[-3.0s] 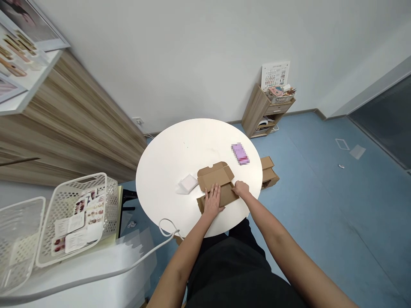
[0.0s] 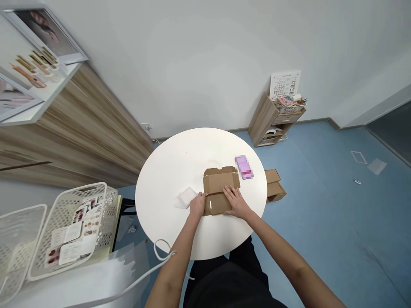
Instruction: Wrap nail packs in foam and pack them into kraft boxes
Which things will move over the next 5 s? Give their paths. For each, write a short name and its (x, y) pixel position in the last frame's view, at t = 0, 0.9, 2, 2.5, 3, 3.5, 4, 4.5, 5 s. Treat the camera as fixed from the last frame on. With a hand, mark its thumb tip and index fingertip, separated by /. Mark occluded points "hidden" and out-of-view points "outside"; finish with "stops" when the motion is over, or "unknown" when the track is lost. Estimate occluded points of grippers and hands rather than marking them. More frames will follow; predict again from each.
brown kraft mailer box: (221, 192) (222, 194) (223, 194) (222, 193) (222, 193) (221, 192) (221, 192) (222, 193) (224, 200)
foam-wrapped nail pack: (187, 197) (187, 197) (187, 197) (190, 196) (193, 196) (225, 204) stops
left hand: (203, 198)/(205, 199) (207, 201)/(206, 198) (209, 204)/(209, 204) (191, 198)/(186, 196) (191, 196)/(186, 196) (221, 204)/(219, 198) (219, 201)/(219, 199) (204, 182)/(204, 183) (213, 193)/(210, 190)
right hand: (224, 210)/(223, 188) (226, 217)/(225, 190) (226, 217)/(225, 190) (226, 216)/(225, 191) (226, 216)/(225, 190) (228, 216)/(225, 188) (232, 195)/(231, 186) (233, 173)/(232, 175) (234, 186)/(233, 187)

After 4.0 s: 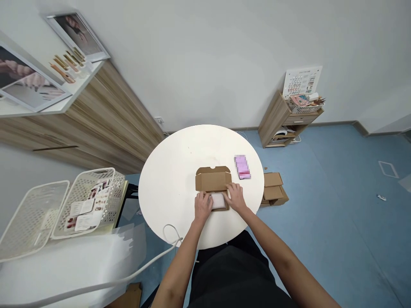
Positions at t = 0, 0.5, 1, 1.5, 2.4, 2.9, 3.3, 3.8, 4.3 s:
brown kraft mailer box: (213, 189) (214, 190) (214, 196) (215, 204) (216, 197) (217, 190) (217, 187) (215, 191) (213, 191)
left hand: (210, 197)/(211, 196) (198, 177)/(199, 178) (203, 189)/(202, 185) (200, 216)/(204, 204) (205, 212)/(202, 202) (202, 191)/(203, 189) (203, 191)/(202, 187) (208, 203)/(201, 189) (206, 193)/(204, 191)
right hand: (224, 193)/(225, 184) (227, 172)/(227, 174) (226, 185)/(225, 185) (235, 210)/(226, 200) (229, 205)/(227, 192) (225, 186)/(223, 184) unknown

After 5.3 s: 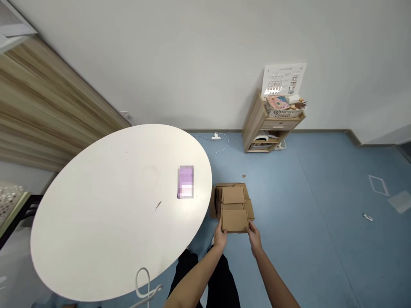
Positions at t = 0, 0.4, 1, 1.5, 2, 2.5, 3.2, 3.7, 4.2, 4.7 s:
left hand: (226, 229)/(221, 218) (228, 219)/(222, 211) (228, 231)/(225, 222) (147, 297)/(158, 282) outside outside outside outside outside outside

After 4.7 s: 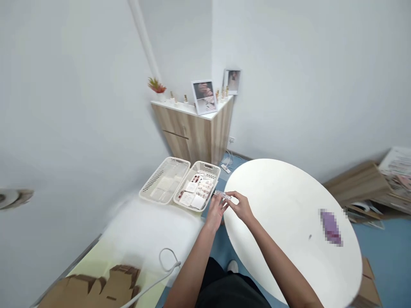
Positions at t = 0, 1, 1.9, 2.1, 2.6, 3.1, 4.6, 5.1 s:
clear hinged plastic case: (222, 197) (268, 223) (261, 230) (255, 230) stops
card of press-on nails: hidden hidden hidden hidden hidden hidden (253, 217) (255, 229)
left hand: (219, 194)/(221, 192) (265, 217)/(266, 219) (243, 224)/(242, 220) (219, 211)/(221, 208) (203, 205)/(200, 199) (202, 204)/(199, 198) (257, 223)/(250, 211) (251, 239)/(250, 225)
right hand: (227, 199)/(225, 196) (291, 227)/(281, 224) (278, 227)/(276, 224) (259, 207)/(258, 204) (214, 182)/(211, 179) unknown

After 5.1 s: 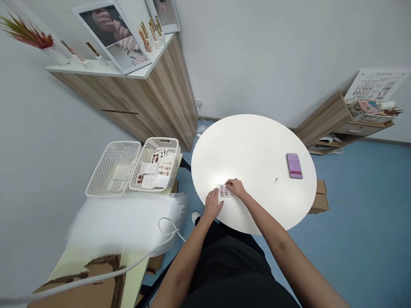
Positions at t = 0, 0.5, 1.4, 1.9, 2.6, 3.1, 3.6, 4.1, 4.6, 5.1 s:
clear hinged plastic case: (227, 191) (230, 189) (234, 190) (233, 189) (241, 163) stops
card of press-on nails: (223, 191) (224, 190) (234, 191) (233, 189) (241, 163) stops
white foam sheet: hidden hidden hidden hidden hidden hidden (121, 226) (116, 232) (166, 219) (240, 193)
left hand: (221, 200)/(219, 189) (222, 202)/(221, 190) (228, 203)/(232, 191) (229, 202)/(230, 189) (235, 204)/(225, 184) (228, 197)/(225, 187) (161, 236)/(155, 226) (151, 243)/(141, 231) (177, 232)/(182, 232) (256, 195)/(253, 197)
right hand: (228, 186)/(225, 186) (244, 187)/(243, 183) (236, 201)/(231, 191) (234, 199)/(233, 187) (242, 168)/(243, 159) (226, 174)/(228, 163) (180, 213)/(184, 203) (158, 224)/(166, 224) (203, 205)/(206, 200) (256, 211)/(255, 195)

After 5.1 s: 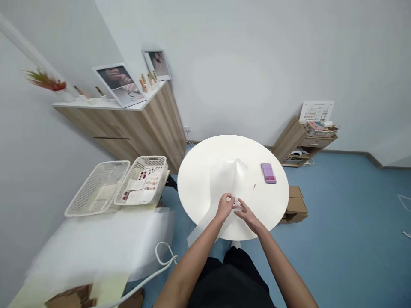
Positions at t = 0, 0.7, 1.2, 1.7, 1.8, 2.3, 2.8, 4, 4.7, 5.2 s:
clear hinged plastic case: (225, 175) (225, 175) (225, 173) (236, 184) (240, 189) (244, 195) (244, 195) (243, 194) (244, 193) (244, 188)
card of press-on nails: (225, 175) (225, 175) (225, 173) (236, 184) (240, 190) (244, 195) (244, 195) hidden hidden hidden
white foam sheet: (220, 195) (243, 193) (241, 183) (241, 183) (241, 183) (241, 183) (243, 182) stops
left hand: (234, 196)/(233, 199) (227, 189)/(227, 180) (222, 180)/(227, 170) (234, 191)/(234, 179) (239, 197)/(241, 184) (246, 212)/(245, 201) (240, 206)/(243, 204) (240, 203)/(244, 192) (240, 194)/(238, 194) (239, 191)/(241, 182)
right hand: (235, 210)/(235, 198) (252, 190)/(252, 191) (255, 198)/(253, 189) (249, 201)/(247, 192) (250, 201)/(248, 191) (257, 225)/(253, 217) (257, 202)/(255, 202) (249, 203)/(244, 193) (249, 194)/(251, 195) (249, 191)/(247, 182)

